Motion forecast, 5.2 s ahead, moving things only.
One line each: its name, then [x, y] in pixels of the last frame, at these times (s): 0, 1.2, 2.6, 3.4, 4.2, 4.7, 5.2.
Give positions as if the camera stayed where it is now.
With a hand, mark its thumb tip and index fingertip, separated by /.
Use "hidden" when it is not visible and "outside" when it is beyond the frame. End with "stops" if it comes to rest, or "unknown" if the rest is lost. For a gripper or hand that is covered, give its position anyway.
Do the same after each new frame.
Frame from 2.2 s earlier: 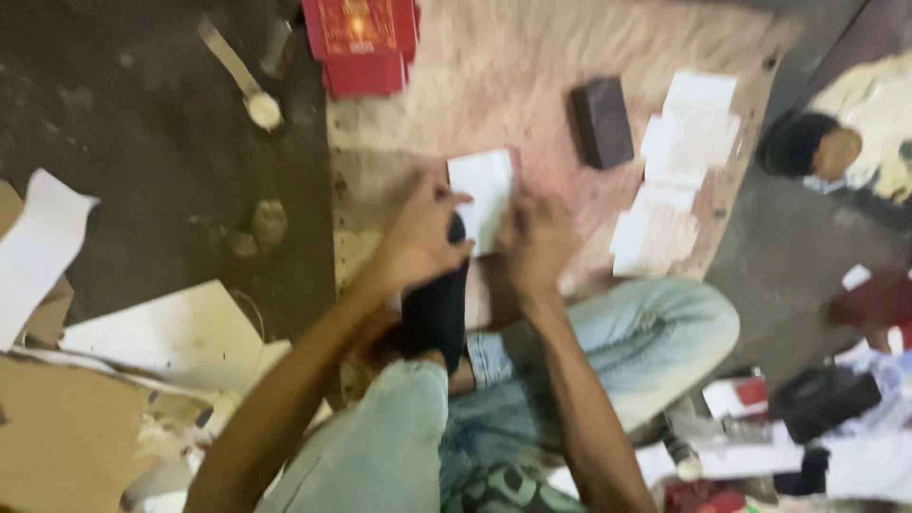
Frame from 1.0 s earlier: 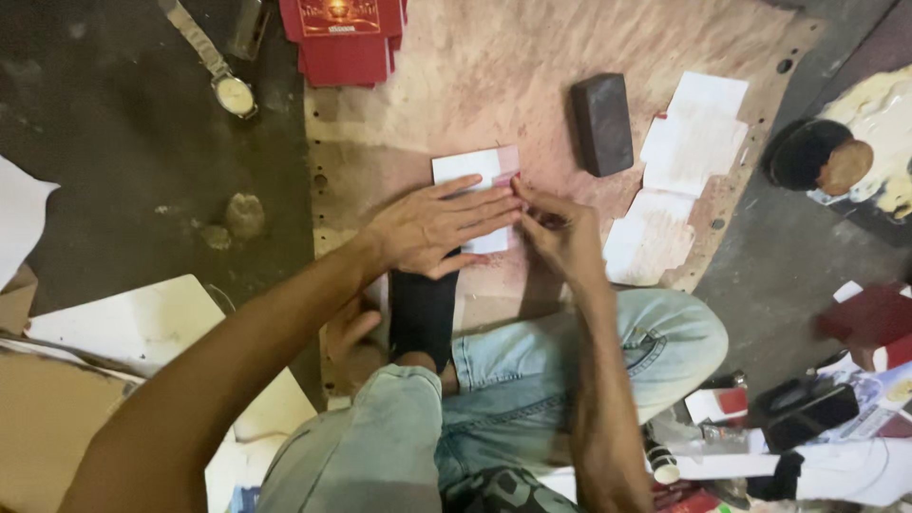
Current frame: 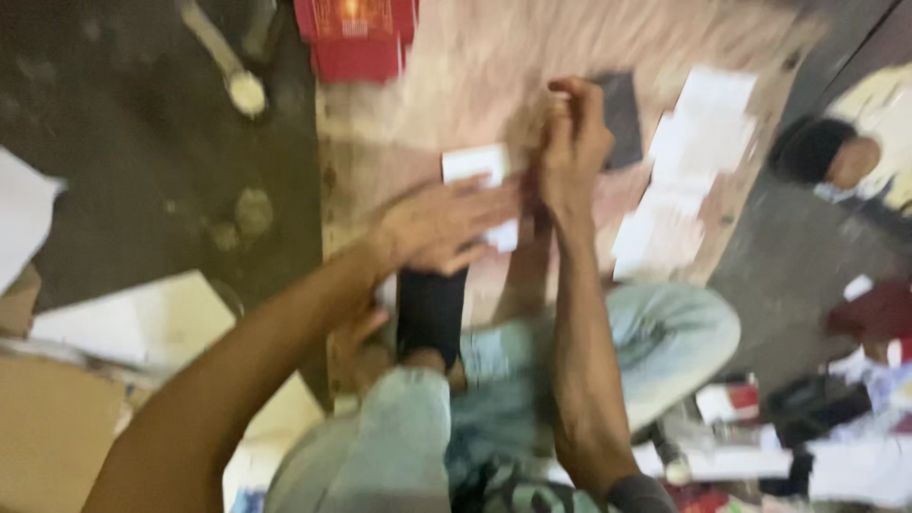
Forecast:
dark rectangular block: [616, 120] [616, 120] [535, 179] [543, 190] [629, 85] stops
red and white box blanks: [482, 197] [482, 195] [478, 196] [484, 197] [464, 229] [510, 224] [462, 236]
left hand: [497, 257]/[532, 203] [491, 249]/[479, 174] [485, 255]/[481, 172] [468, 222]/[449, 161] [427, 241]/[432, 220] [472, 231]/[471, 169] [425, 262]/[459, 236]
right hand: [562, 115]/[561, 98] [500, 217]/[509, 184] [530, 181]/[561, 147] [518, 206]/[566, 163] [486, 255]/[485, 211] [550, 235]/[586, 200] [488, 288]/[485, 197]

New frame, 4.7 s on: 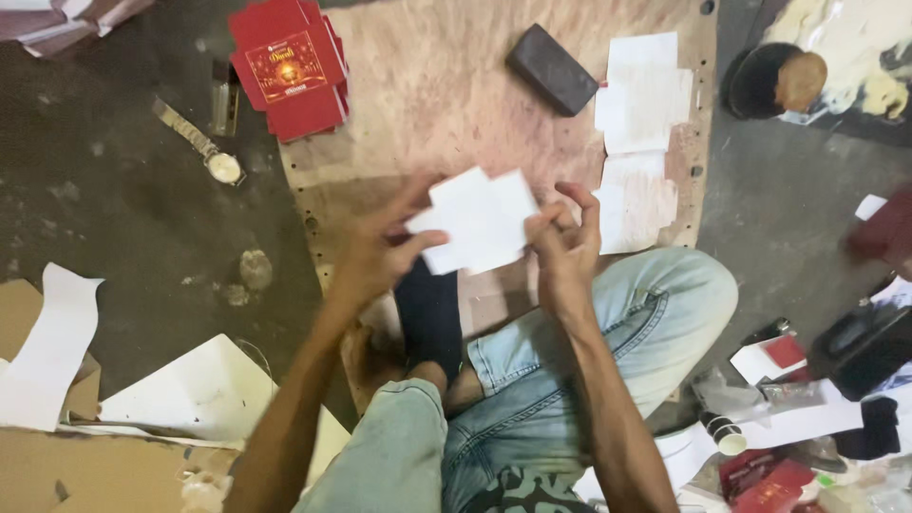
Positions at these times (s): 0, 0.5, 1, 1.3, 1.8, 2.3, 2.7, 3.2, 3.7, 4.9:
red and white box blanks: [476, 222] [435, 244] [471, 208] [459, 198] [438, 206] [450, 200] [461, 195] stops
left hand: [440, 237]/[426, 181] [410, 276]/[433, 245] [446, 262]/[453, 218] [456, 252]/[451, 209] [427, 216]/[415, 211] [471, 221]/[462, 200] [485, 201]/[454, 172] [486, 187]/[443, 155] [486, 195]/[449, 155] [475, 276]/[487, 207]
right hand: [516, 223]/[546, 183] [473, 287]/[438, 202] [508, 219]/[517, 217] [497, 204]/[505, 195] [440, 234]/[444, 212] [472, 234]/[471, 193] [517, 197]/[496, 165] [506, 110]/[513, 88] [601, 126]/[598, 116] [551, 137]/[604, 116]

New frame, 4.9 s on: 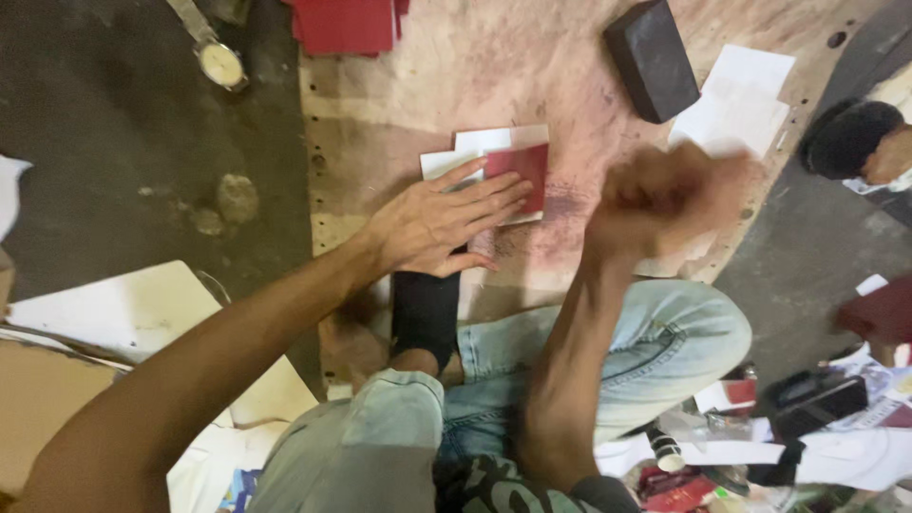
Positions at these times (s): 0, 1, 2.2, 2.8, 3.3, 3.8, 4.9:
dark rectangular block: [651, 60] [541, 167] [618, 86] stops
red and white box blanks: [493, 177] [484, 171] [499, 167] [460, 197] [483, 193] [481, 200] [456, 235]
left hand: [488, 267]/[522, 197] [486, 260]/[496, 200] [549, 207]/[516, 134] [422, 192]/[407, 165] [375, 172]/[355, 150] [443, 180]/[417, 126] [405, 262]/[433, 226]
right hand: [643, 156]/[709, 148] [551, 162]/[600, 141] [542, 197]/[562, 161] [503, 241]/[569, 167] [517, 205]/[531, 183] [498, 214]/[522, 175] [468, 292]/[511, 197]

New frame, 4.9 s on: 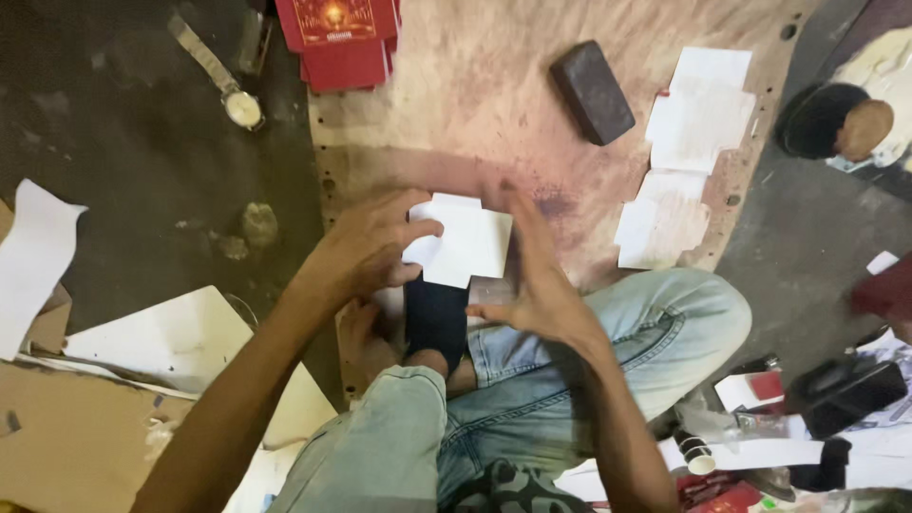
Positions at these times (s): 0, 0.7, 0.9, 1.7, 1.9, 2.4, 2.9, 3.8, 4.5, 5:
dark rectangular block: [593, 93] [593, 93] [593, 93] [593, 93] [593, 93] [593, 93] [593, 93] [593, 93] [593, 93] [553, 158]
red and white box blanks: [457, 241] [481, 182] [474, 188] [483, 192] [489, 189] [492, 195] [488, 190] [460, 186] [478, 188] [488, 186]
left hand: [412, 270]/[436, 233] [456, 234]/[453, 196] [479, 207]/[472, 186] [498, 202]/[479, 186] [505, 195]/[485, 189] [509, 193]/[485, 187] [510, 188]/[484, 177] [470, 250]/[494, 193] [491, 272]/[504, 203] [495, 265]/[495, 205]
right hand: [474, 294]/[505, 199] [512, 218]/[515, 197] [485, 217]/[487, 209] [504, 228]/[502, 180] [519, 227]/[506, 173] [637, 118]/[656, 86] [704, 208]/[731, 223] [484, 212]/[505, 192] [538, 129]/[555, 130] [535, 138]/[577, 105]

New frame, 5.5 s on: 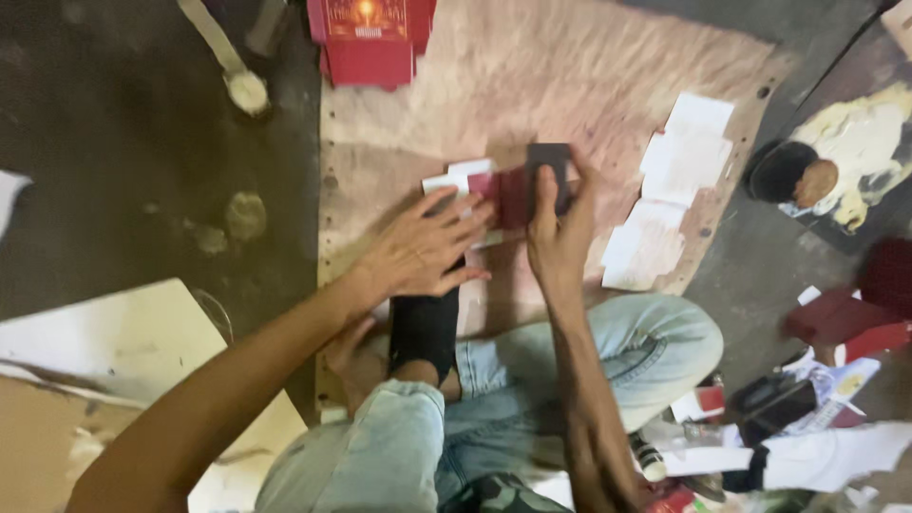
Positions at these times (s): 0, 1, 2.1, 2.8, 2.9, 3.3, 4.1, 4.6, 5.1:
dark rectangular block: [549, 178] [510, 200] [612, 129] stops
red and white box blanks: [482, 197] [474, 202] outside outside outside outside outside outside hidden
red and white box blanks: [369, 16] [369, 16] outside [463, 253] [459, 254] [454, 250] [503, 201] [476, 191] [484, 181]
left hand: [481, 277]/[477, 227] [469, 243]/[453, 190] [400, 87]/[388, 43] [414, 273]/[435, 226] [385, 284]/[430, 243] [395, 273]/[423, 244] [460, 243]/[473, 201] [470, 212]/[467, 200] [501, 194]/[494, 190]
right hand: [540, 180]/[565, 155] [507, 204]/[541, 168] outside [475, 267]/[484, 216] [486, 266]/[508, 205] [490, 271]/[476, 194] [518, 203]/[525, 203] [486, 226]/[494, 218] [495, 237]/[508, 213]

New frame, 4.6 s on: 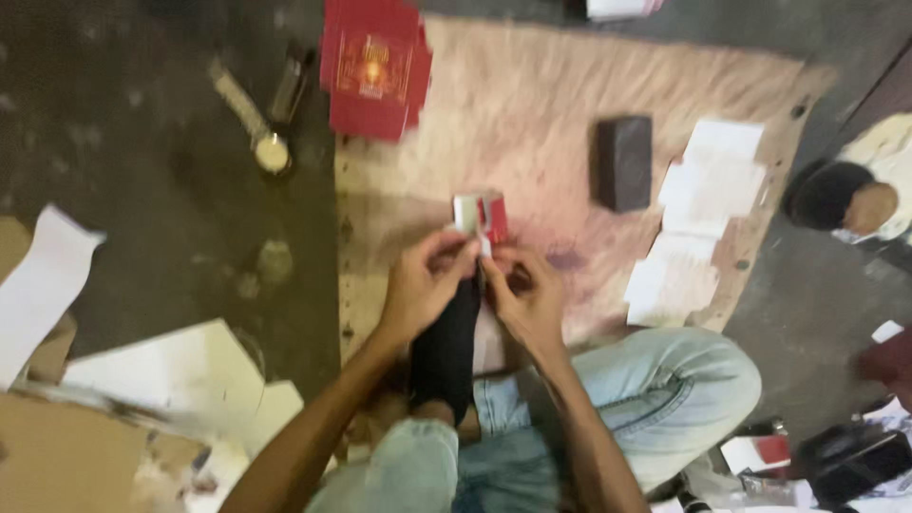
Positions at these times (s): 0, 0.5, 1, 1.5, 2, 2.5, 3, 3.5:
red and white box blanks: [480, 232] [488, 220] [470, 248] [495, 237] [496, 238] [499, 237] [496, 225] [499, 222]
left hand: [481, 251]/[480, 238] [513, 231]/[509, 226] [470, 247]/[473, 237] [489, 302]/[529, 250] [503, 298]/[525, 250] [504, 291]/[517, 252] [513, 356]/[535, 293] [518, 326]/[538, 270]
right hand: [499, 264]/[508, 254] [510, 274]/[521, 249] [469, 272]/[478, 238] [523, 255]/[531, 216] [608, 229]/[630, 180] [697, 224]/[698, 187] [733, 190]/[673, 184] [562, 232]/[567, 216]

